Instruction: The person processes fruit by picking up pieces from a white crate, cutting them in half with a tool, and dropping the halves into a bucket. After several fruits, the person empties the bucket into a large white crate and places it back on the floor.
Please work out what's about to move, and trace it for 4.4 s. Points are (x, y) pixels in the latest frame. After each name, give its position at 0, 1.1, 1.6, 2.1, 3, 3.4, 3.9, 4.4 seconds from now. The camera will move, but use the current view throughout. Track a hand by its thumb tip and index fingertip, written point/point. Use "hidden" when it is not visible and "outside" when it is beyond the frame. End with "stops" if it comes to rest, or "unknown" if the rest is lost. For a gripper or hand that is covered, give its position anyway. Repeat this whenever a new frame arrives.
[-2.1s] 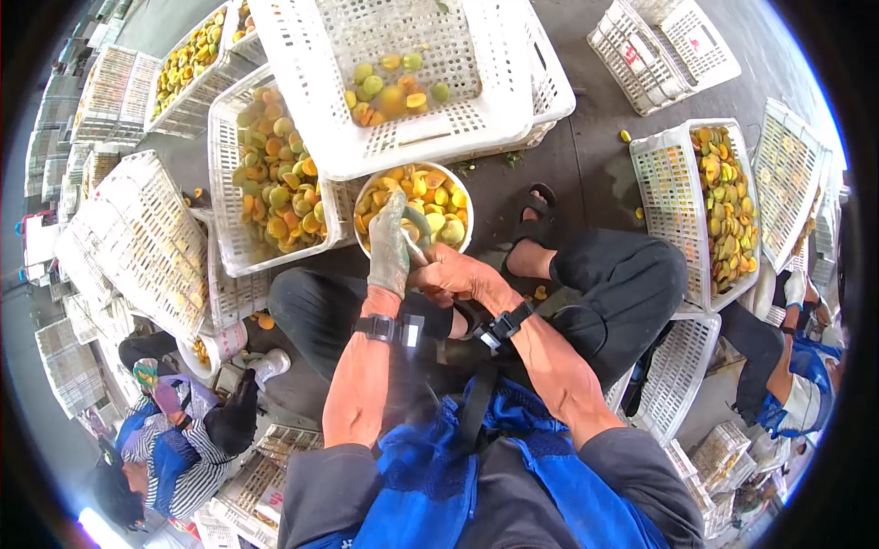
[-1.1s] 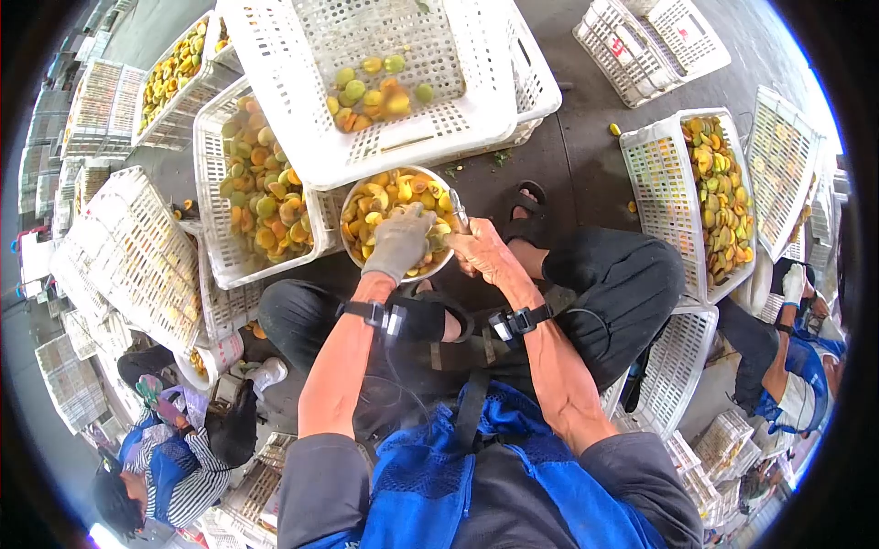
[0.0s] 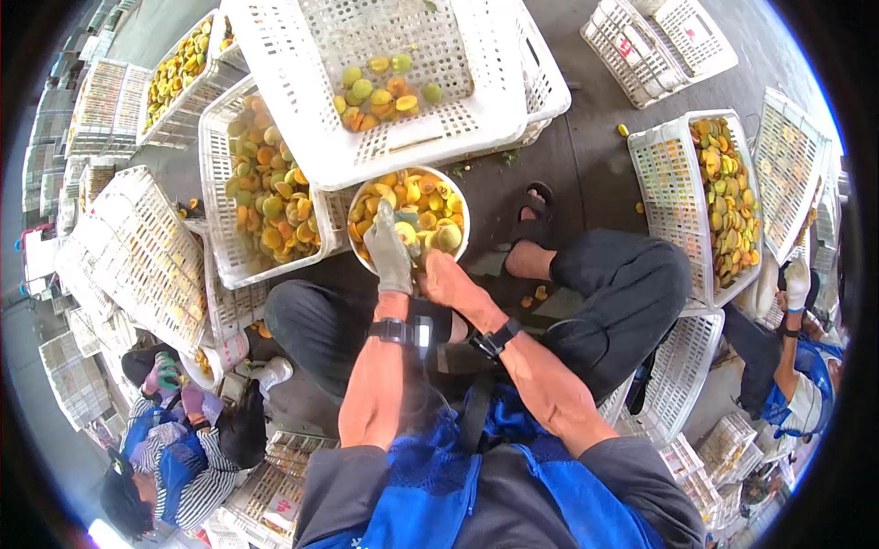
metal pitting knife: (418, 258) (464, 207) (462, 216) (431, 222) (407, 260) (401, 248) (409, 248) (406, 255)
yellow-green peach half: hidden hidden (407, 213) (411, 242) (397, 242) (389, 232) (405, 230) (406, 233)
left hand: (384, 204)/(406, 211) (363, 207)/(357, 195) (407, 217)/(402, 205) (389, 209)/(408, 216) (374, 206)/(399, 230) (372, 196)/(397, 220) (403, 194)/(407, 211) (399, 191)/(408, 217)
right hand: (422, 272)/(424, 265) (449, 234)/(457, 238) (449, 234)/(453, 244) (418, 247)/(422, 245) (403, 275)/(408, 271) (394, 272)/(397, 274) (404, 276)/(410, 275) (397, 282)/(404, 283)

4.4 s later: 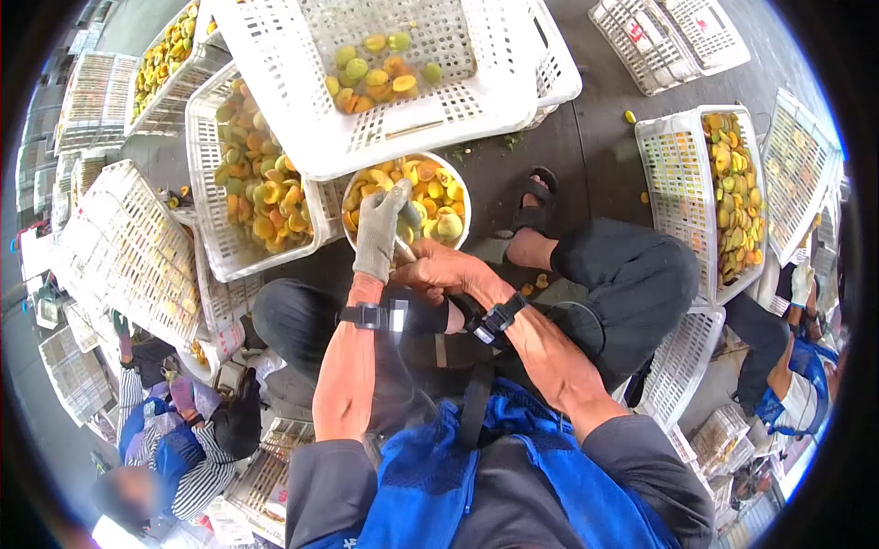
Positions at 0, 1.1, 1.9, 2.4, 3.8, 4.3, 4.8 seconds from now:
metal pitting knife: (404, 250) (465, 208) (411, 245) (404, 247) (408, 248) (429, 200) (430, 208)
yellow-green peach half: hidden (417, 227) (395, 224) (387, 223) (394, 224) (405, 214) (407, 222)
left hand: (396, 181)/(406, 209) (423, 235)/(411, 217) (377, 204)/(392, 200) (366, 198)/(382, 199) (376, 194)/(395, 208) (388, 202)/(395, 192) (414, 210)/(428, 207)
right hand: (394, 279)/(402, 280) (447, 227)/(454, 236) (415, 259)/(426, 261) (408, 263)/(415, 257) (410, 261)/(415, 257) (418, 223)/(421, 232) (431, 225)/(441, 216)

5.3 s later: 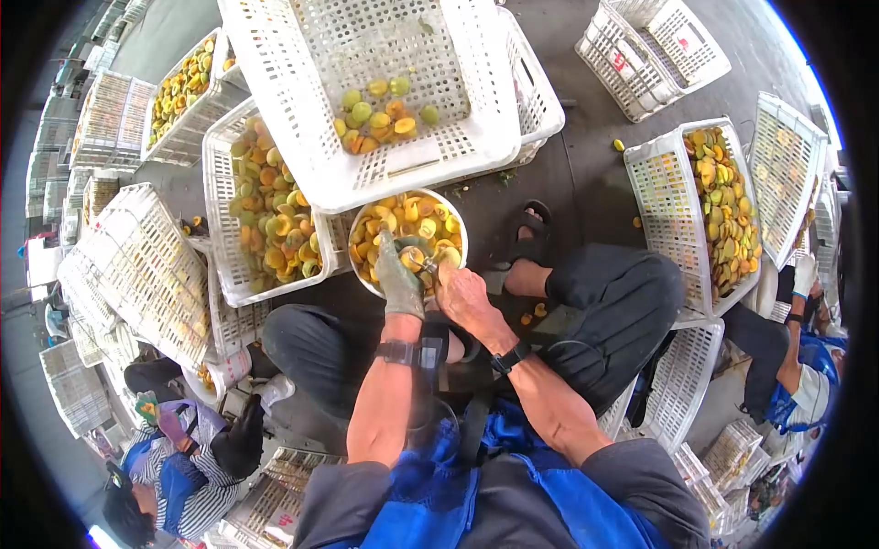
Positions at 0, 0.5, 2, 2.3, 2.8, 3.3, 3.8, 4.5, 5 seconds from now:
metal pitting knife: (431, 268) (422, 278) (463, 242) (461, 244) (430, 247) (436, 237) (421, 259) (410, 284) (412, 276)
yellow-green peach half: hidden hidden hidden (383, 244) (383, 255) (400, 259) (401, 260) (397, 268) (355, 254)
left hand: (381, 231)/(408, 237) (382, 236)/(408, 246) (316, 233)/(309, 230) (391, 256)/(371, 241) (385, 259)/(372, 247) (404, 265)/(404, 246) (366, 230)/(392, 229) (369, 233)/(396, 250) (322, 222)/(355, 234)
right hand: (440, 282)/(446, 276) (427, 292)/(433, 290) (446, 260)/(453, 265) (448, 258)/(452, 267) (421, 264)/(426, 271) (417, 257)/(421, 265) (417, 276)/(423, 269) (411, 295)/(422, 297) (402, 298)/(412, 301)

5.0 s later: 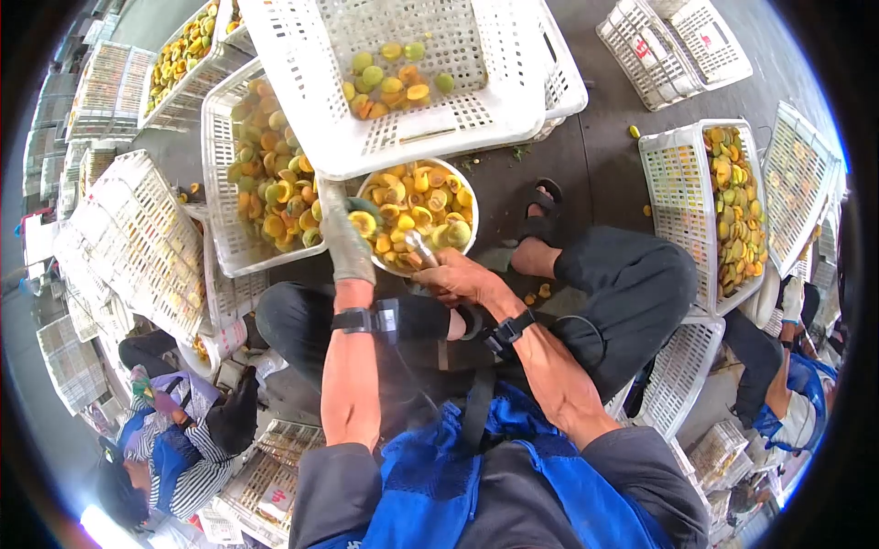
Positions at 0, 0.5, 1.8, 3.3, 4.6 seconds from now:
metal pitting knife: (422, 250) (456, 218) (490, 209) (435, 232) (417, 259)
yellow-green peach half: (361, 224) (298, 211) hidden hidden hidden
yellow-green peach half: hidden hidden (459, 219) (418, 240) (413, 232)
left hand: (327, 189)/(362, 203) (262, 189)/(298, 187) (457, 231)/(455, 203) (387, 191)/(401, 183) (409, 201)/(424, 220)
right hand: (410, 273)/(420, 277) (440, 242)/(451, 252) (480, 225)/(484, 233) (446, 251)/(452, 240) (414, 287)/(425, 284)

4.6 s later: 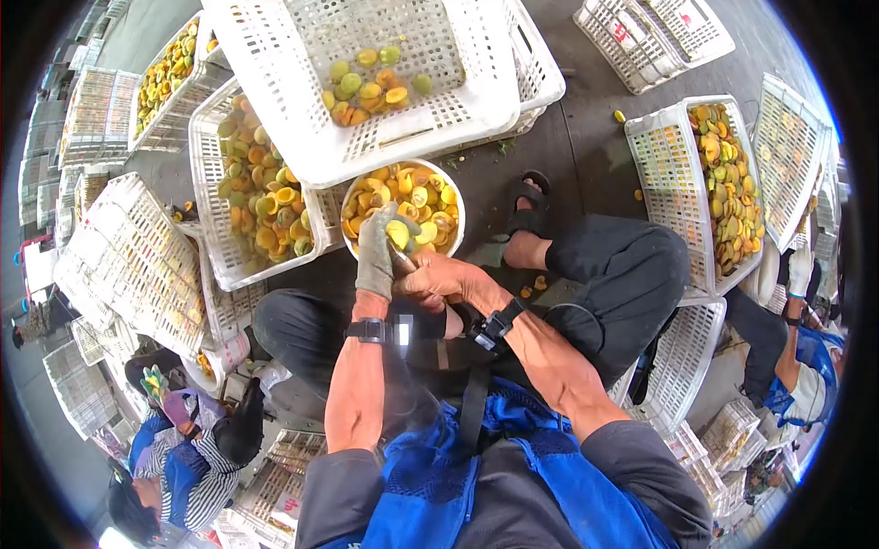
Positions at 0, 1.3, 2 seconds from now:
metal pitting knife: (402, 259) (467, 204) (426, 227)
left hand: (392, 204)/(408, 221) (423, 235)/(423, 222) (380, 204)/(404, 204)
right hand: (402, 288)/(412, 284) (452, 222)/(457, 235) (425, 247)/(434, 248)

